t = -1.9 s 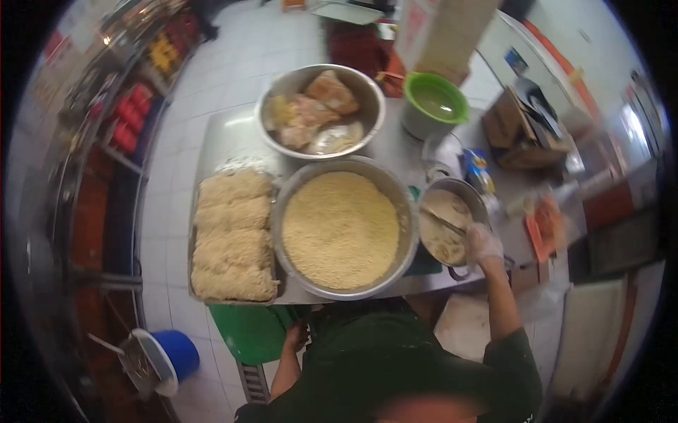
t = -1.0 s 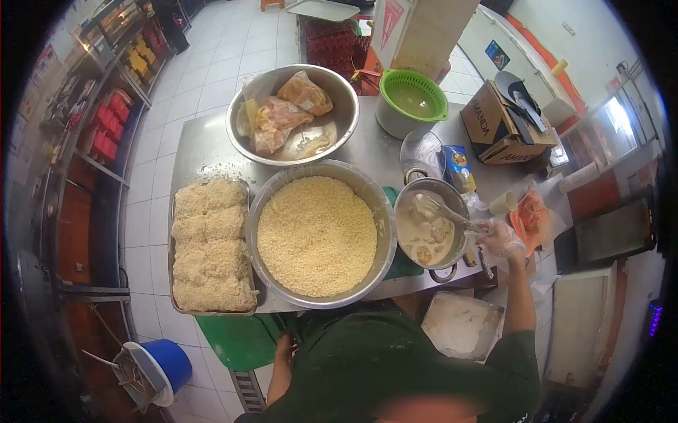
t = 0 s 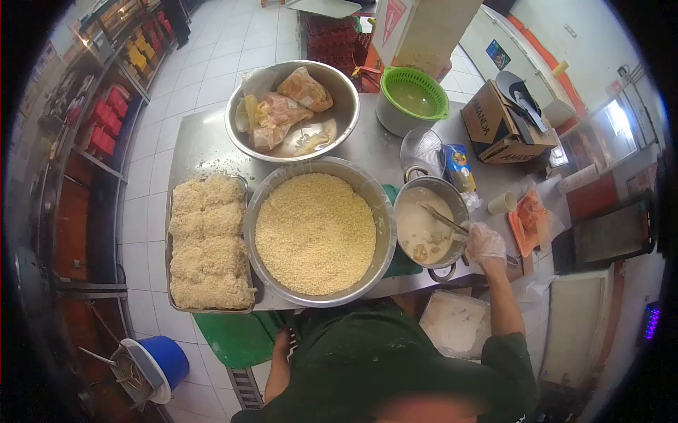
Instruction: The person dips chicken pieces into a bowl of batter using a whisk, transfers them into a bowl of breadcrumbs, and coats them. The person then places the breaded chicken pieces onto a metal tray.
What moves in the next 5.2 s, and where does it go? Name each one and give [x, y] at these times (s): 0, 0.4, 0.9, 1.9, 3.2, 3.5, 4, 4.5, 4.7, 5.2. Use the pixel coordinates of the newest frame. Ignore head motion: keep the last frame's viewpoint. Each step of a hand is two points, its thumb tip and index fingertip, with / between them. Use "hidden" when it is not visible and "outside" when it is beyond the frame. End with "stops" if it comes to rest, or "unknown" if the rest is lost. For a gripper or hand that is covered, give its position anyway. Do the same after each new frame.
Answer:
metal tongs: [453, 225] [468, 216] [453, 232] [465, 227] [485, 217] [477, 224] [469, 223] [389, 258] [450, 225] [436, 242]
chicken piece: [432, 217] [427, 201] [422, 215] [427, 214] [442, 199] [432, 200] [428, 208] [315, 243] stops
left hand: [286, 325]/[288, 326] [290, 326]/[290, 326] [290, 325]/[291, 324] [288, 324]/[291, 324] [286, 324]/[288, 324] [286, 324]/[288, 324] [289, 329]/[290, 328] [291, 323]/[294, 323] [285, 318]/[292, 316] [284, 291]/[283, 281]
right hand: [470, 236]/[470, 228] [493, 237]/[492, 227] [473, 244]/[474, 225] [482, 249]/[478, 240] [511, 238]/[509, 228] [506, 242]/[506, 234] [497, 242]/[492, 233] [427, 272]/[423, 260] [467, 249]/[468, 233] [295, 227]/[285, 222]

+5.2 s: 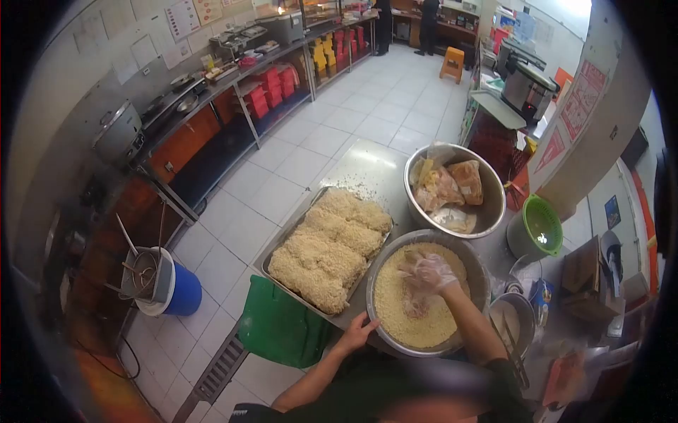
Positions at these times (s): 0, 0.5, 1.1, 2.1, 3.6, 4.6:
chicken piece: [415, 300] [415, 300] hidden hidden [438, 283] [443, 277]
left hand: [379, 319]/[381, 312] [376, 317]/[379, 310] [377, 317]/[379, 311] [377, 317]/[379, 312] [376, 317]/[378, 309] [333, 341]/[339, 337]
right hand: [416, 279]/[410, 271] [441, 272]/[439, 261] [414, 289]/[421, 275] [432, 295]/[437, 291] [429, 280]/[434, 280] [441, 277]/[442, 273]

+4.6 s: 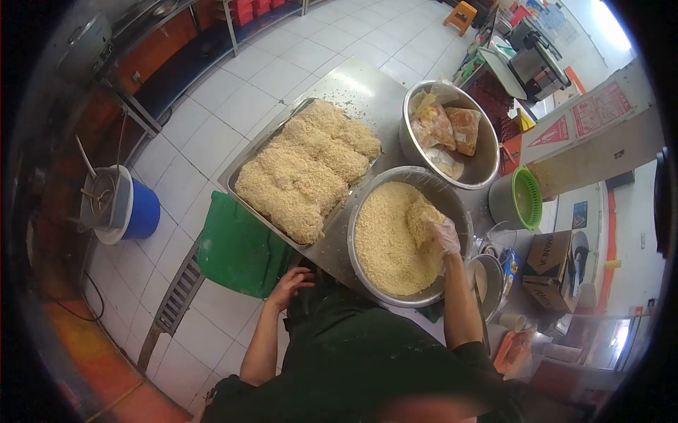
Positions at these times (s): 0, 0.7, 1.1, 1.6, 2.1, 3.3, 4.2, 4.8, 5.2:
metal tongs: [480, 307] hidden hidden hidden [474, 298] [482, 314] [501, 313] [458, 296] [495, 300]
chicken piece: [425, 221] [323, 185] stops
chicken piece: hidden hidden hidden hidden hidden [471, 305] [488, 283] [432, 236] [403, 234]
left hand: [303, 276]/[309, 271] [272, 317]/[275, 319] [275, 317]/[278, 320] [283, 298]/[282, 300] [295, 282]/[292, 283] [299, 281]/[297, 282] [297, 282]/[293, 282] [297, 285]/[293, 284] [301, 287]/[299, 287]
right hand: [429, 222]/[428, 218] [329, 176]/[332, 164] [289, 180]/[290, 159] [466, 262]/[480, 241] [472, 311]/[482, 303] [496, 329]/[496, 328] [503, 336]/[504, 326] [470, 316]/[472, 306] [495, 322]/[501, 312]

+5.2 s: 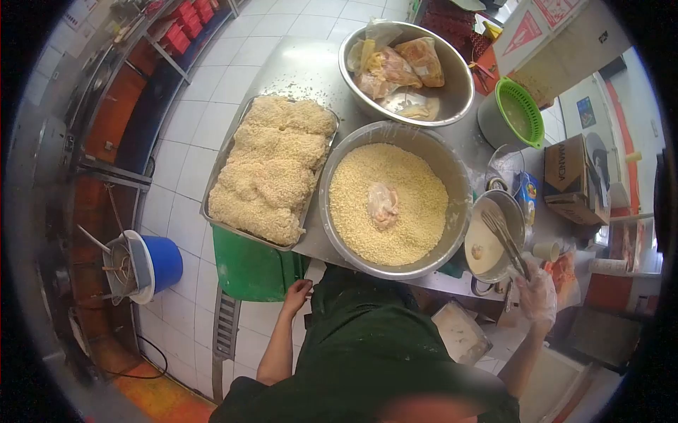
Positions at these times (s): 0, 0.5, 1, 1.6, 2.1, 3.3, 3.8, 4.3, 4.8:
chicken piece: [382, 205] [382, 205] [382, 205] [396, 201] [385, 204] hidden [404, 208] [412, 185] [381, 193]
left hand: [311, 282]/[311, 282] [343, 254]/[344, 248] stops
right hand: [515, 275]/[520, 260] [401, 240]/[420, 200] [381, 205]/[391, 178] [398, 205]/[400, 206] [400, 234]/[408, 211] [377, 204]/[393, 182] [390, 198]/[411, 185] [407, 190]/[416, 191] [385, 252]/[407, 227]

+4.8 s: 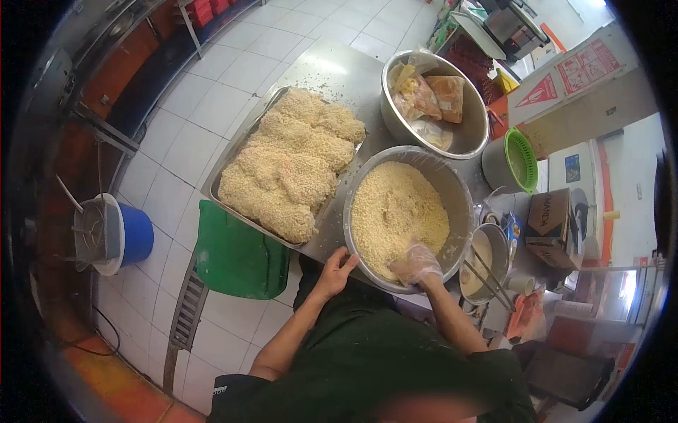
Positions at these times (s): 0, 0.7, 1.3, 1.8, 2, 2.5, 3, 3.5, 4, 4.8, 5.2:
metal tongs: [489, 279] [489, 279] hidden hidden hidden hidden hidden hidden [491, 273] [500, 280] [517, 276]
chicken piece: [399, 208] [411, 208] [420, 208] [409, 173] [371, 146] [293, 138] stops
chicken piece: hidden hidden hidden hidden hidden hidden hidden hidden hidden [482, 273] [502, 254]
left hand: [356, 256]/[358, 254] [357, 256]/[359, 252] [344, 265]/[342, 259] [293, 285]/[291, 284] [285, 290]/[286, 290] [281, 310]/[283, 312] [280, 310]/[282, 313] [282, 313]/[286, 315] [287, 288]/[286, 287] [291, 282]/[291, 280] [303, 282]/[302, 280]
right hand: [395, 263]/[416, 244] [395, 196]/[412, 182] [418, 214]/[419, 208] [409, 168]/[403, 159] [366, 141]/[359, 132] [278, 124]/[286, 120] [263, 140]/[255, 125] [307, 134]/[309, 101] [481, 285]/[499, 270] [509, 293]/[507, 289] [524, 300]/[522, 295]

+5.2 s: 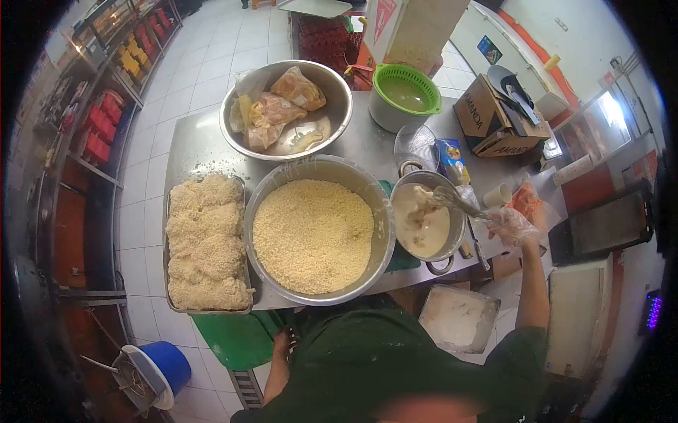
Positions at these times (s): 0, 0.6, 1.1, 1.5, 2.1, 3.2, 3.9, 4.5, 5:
metal tongs: [466, 207] [460, 200] [402, 255] [439, 229] [449, 219] stops
chicken piece: [423, 205] [407, 189] [283, 242] [283, 242] [283, 242] [283, 242] hidden hidden hidden
left hand: [290, 327]/[291, 325] [290, 326]/[290, 325] [290, 330]/[291, 329] [279, 312]/[282, 310] [283, 294]/[284, 293] stops
right hand: [489, 226]/[486, 221] [480, 228]/[474, 217] [416, 273]/[407, 252] [433, 231]/[435, 217] [315, 247]/[319, 234] [313, 266]/[326, 244] [307, 256]/[321, 243] [296, 232]/[299, 206] [293, 224]/[299, 195]

